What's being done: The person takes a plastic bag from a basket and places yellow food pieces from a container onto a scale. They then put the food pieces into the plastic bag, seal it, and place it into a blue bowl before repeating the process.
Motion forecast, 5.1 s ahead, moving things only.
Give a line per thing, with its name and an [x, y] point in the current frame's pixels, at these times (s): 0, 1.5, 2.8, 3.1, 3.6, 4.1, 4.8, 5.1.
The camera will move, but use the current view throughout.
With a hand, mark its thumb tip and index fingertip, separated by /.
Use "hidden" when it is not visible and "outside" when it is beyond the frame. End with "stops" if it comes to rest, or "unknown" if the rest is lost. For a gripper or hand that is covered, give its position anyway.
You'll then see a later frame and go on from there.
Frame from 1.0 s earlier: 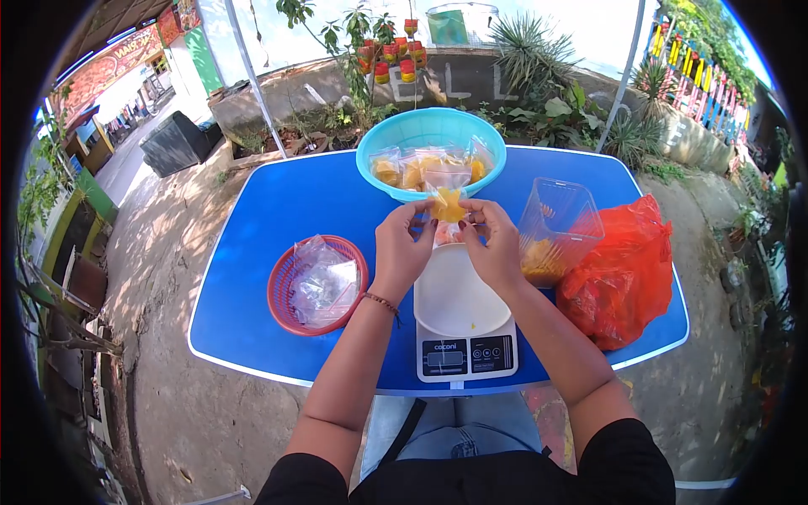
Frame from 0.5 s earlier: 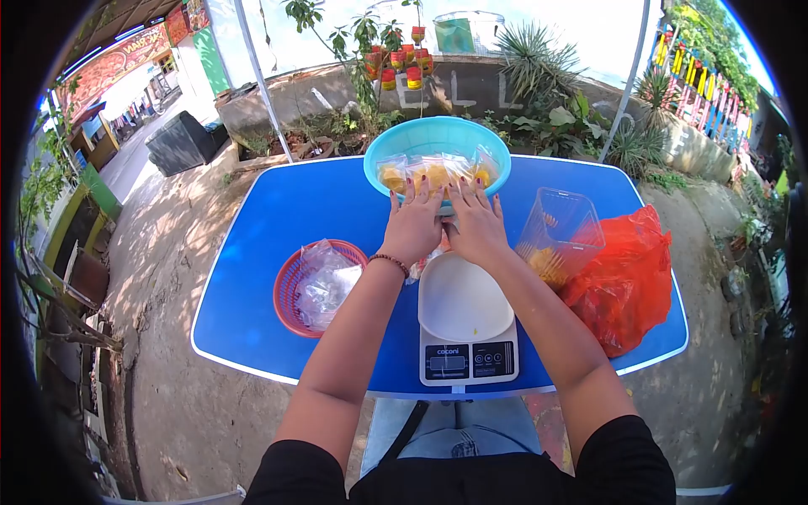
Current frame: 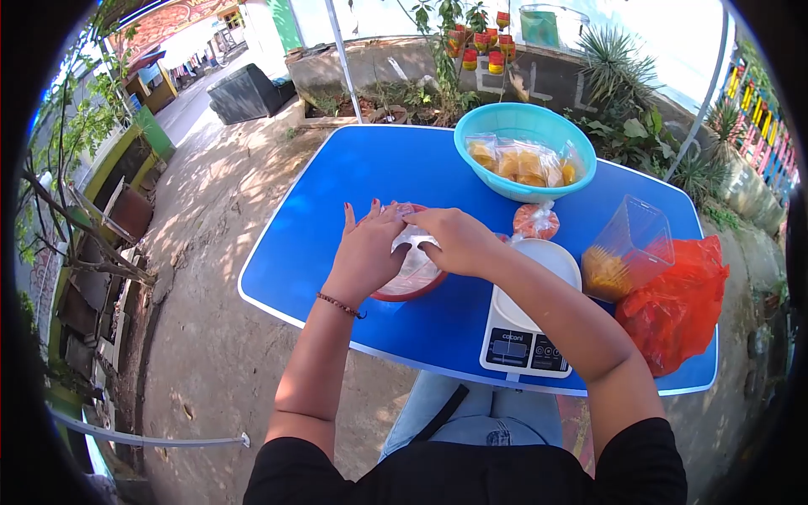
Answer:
empty clear plastic bag: [414, 242] [636, 197] [647, 205] [647, 204] [655, 196] [557, 186] [518, 233] [519, 231]
handful of yellow food pieces: hidden hidden hidden hidden hidden [647, 211] [540, 274] [545, 281]
left hand: [405, 248]/[405, 222] [627, 204]/[628, 194] [644, 210]/[645, 205] [644, 208]/[643, 205] [651, 201]/[651, 195] [566, 191]/[565, 183] [517, 239]/[521, 228] [519, 240]/[522, 229]
right hand: [426, 247]/[410, 222] [662, 220]/[647, 190] [597, 250]/[591, 246] [594, 245]/[588, 238] [617, 239]/[614, 228] [648, 201]/[640, 191] [549, 274]/[543, 259] [553, 277]/[550, 258]

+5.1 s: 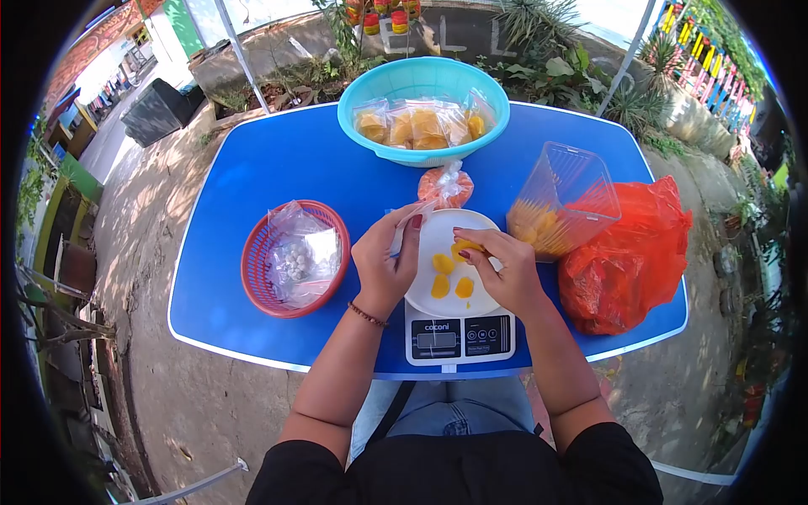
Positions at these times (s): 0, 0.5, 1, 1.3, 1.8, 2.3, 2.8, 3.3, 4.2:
empty clear plastic bag: [413, 211] [405, 202] [406, 203] [405, 203] [405, 204] [405, 205] [406, 206] [413, 207] [580, 154]
handful of yellow food pieces: [457, 261] [457, 263] [455, 267] [456, 266] [458, 264] [454, 266] [454, 263] [458, 280] [458, 280]
left hand: [415, 221]/[416, 207] [403, 214]/[407, 199] [405, 214]/[410, 200] [404, 213]/[408, 198] [403, 212]/[409, 198] [407, 214]/[413, 201] [409, 214]/[413, 201] [415, 219]/[418, 208] [576, 159]/[576, 151]
right hand: [468, 253]/[458, 234] [473, 244]/[464, 231] [476, 244]/[464, 231] [485, 237]/[471, 220] [478, 240]/[473, 231] [469, 249]/[472, 241] [484, 248]/[470, 227] [480, 244]/[472, 228] [560, 198]/[551, 190]

